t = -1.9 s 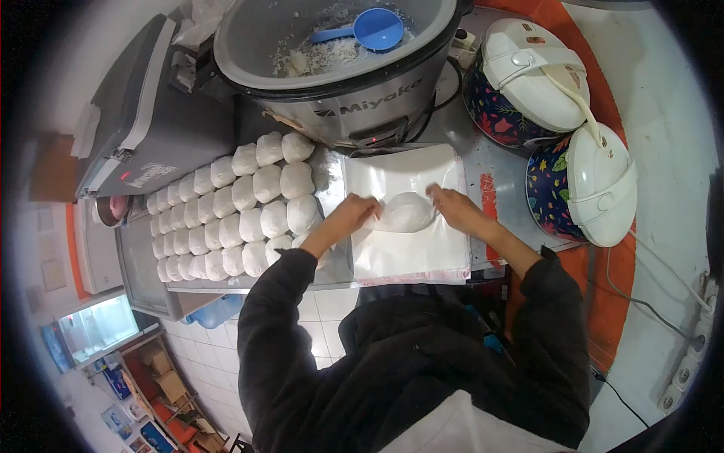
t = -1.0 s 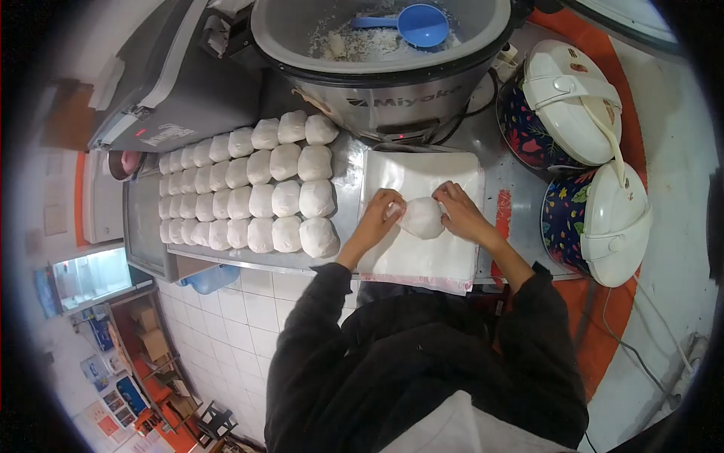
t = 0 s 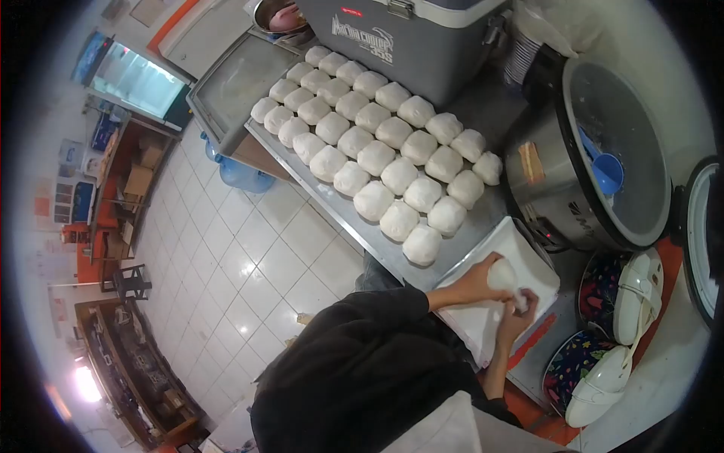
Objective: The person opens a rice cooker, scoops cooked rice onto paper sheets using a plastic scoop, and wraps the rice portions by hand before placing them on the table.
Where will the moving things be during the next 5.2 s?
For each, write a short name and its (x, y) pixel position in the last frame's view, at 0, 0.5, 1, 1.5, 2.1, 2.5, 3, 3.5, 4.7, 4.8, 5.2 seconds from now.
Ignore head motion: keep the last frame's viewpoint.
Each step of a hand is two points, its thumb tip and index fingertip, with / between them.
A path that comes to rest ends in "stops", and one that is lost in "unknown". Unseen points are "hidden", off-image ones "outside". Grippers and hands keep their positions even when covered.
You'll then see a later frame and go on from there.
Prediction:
paper-wrapped rice ball: (503, 277) (375, 149) (315, 45) (319, 47) stops
blue plastic scoop: (604, 170) (604, 170) (604, 170) (604, 170) (595, 172) (616, 187) (595, 177) (584, 145) (551, 164) (560, 151) (547, 144)
left hand: (508, 292)/(505, 257) (369, 144)/(378, 113) (329, 43)/(311, 35) (330, 53)/(316, 34) (559, 78)/(551, 69) (550, 75)/(536, 77) (551, 75)/(540, 77) (542, 84)/(531, 82) (537, 83)/(526, 82) (542, 84)/(530, 83) (535, 86)/(526, 85)
right hand: (512, 294)/(516, 289) (388, 133)/(382, 131) (398, 111)/(415, 104) (551, 125)/(550, 123) (581, 138)/(582, 117) (629, 176)/(621, 159) (609, 193)/(613, 172) (601, 158)/(599, 141) (572, 166)/(563, 159) (580, 156)/(572, 152) (567, 163)/(570, 141)

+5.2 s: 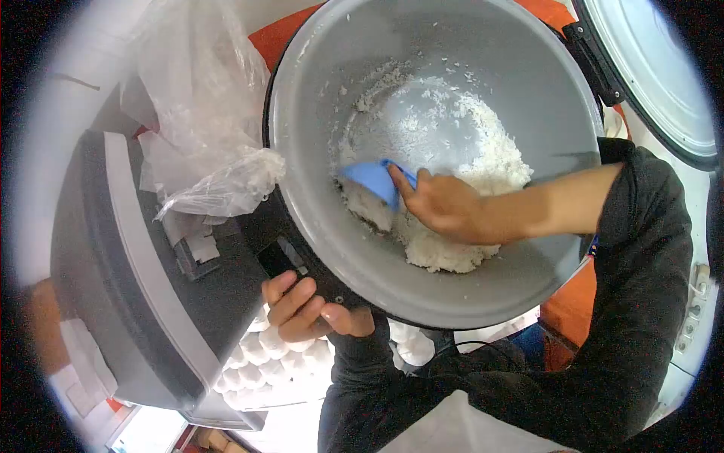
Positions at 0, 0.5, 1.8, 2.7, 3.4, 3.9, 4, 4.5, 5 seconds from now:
blue plastic scoop: (378, 181) (406, 205) (413, 238) (564, 245) (481, 287) (492, 284) (527, 260) (437, 211) (437, 211)
round portion of cooked rice: hidden hidden hidden (575, 256) (513, 281) (494, 288) stops
white wrapping paper sheet: (499, 313) (499, 313) (499, 313) (499, 313) (499, 313) (499, 313) (499, 313) (499, 313) (485, 283)
left hand: (325, 306)/(315, 304) (321, 294)/(312, 293) (322, 293)/(309, 287) (388, 321)/(360, 311) (474, 322)/(465, 283) (475, 321)/(468, 285) (477, 323)/(472, 298) (524, 319)/(530, 313) (534, 313)/(540, 303)
right hand: (427, 196)/(397, 160) (440, 215)/(411, 197) (480, 280)/(435, 238) (576, 341)/(564, 302) (514, 304)/(502, 304) (529, 292)/(509, 302) (557, 287)/(557, 294) (585, 297)/(586, 288) (551, 301)/(548, 295)

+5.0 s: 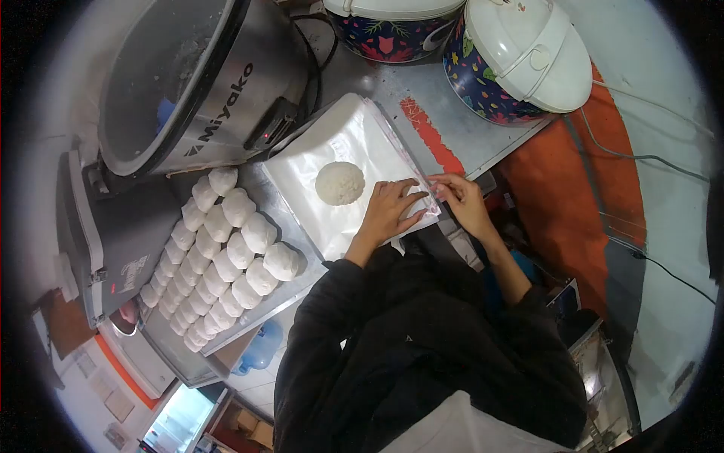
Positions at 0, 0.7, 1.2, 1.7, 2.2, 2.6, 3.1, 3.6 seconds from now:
white wrapping paper sheet: (346, 181) (342, 182) (349, 183) (357, 198) (355, 202) (346, 194) (343, 186) (344, 185)
left hand: (421, 209)/(423, 192) (409, 209)/(405, 200) (325, 156)/(315, 141) (340, 175)/(352, 146) (357, 183)/(358, 150) (352, 196)/(353, 168) (311, 212)/(312, 201) (310, 185)/(300, 180)
right hand: (438, 186)/(429, 178) (420, 169)/(419, 169) (343, 135)/(337, 126) (384, 155)/(387, 143) (400, 220)/(391, 210) (355, 168)/(356, 160) (362, 159)/(367, 147) (363, 156)/(356, 145)

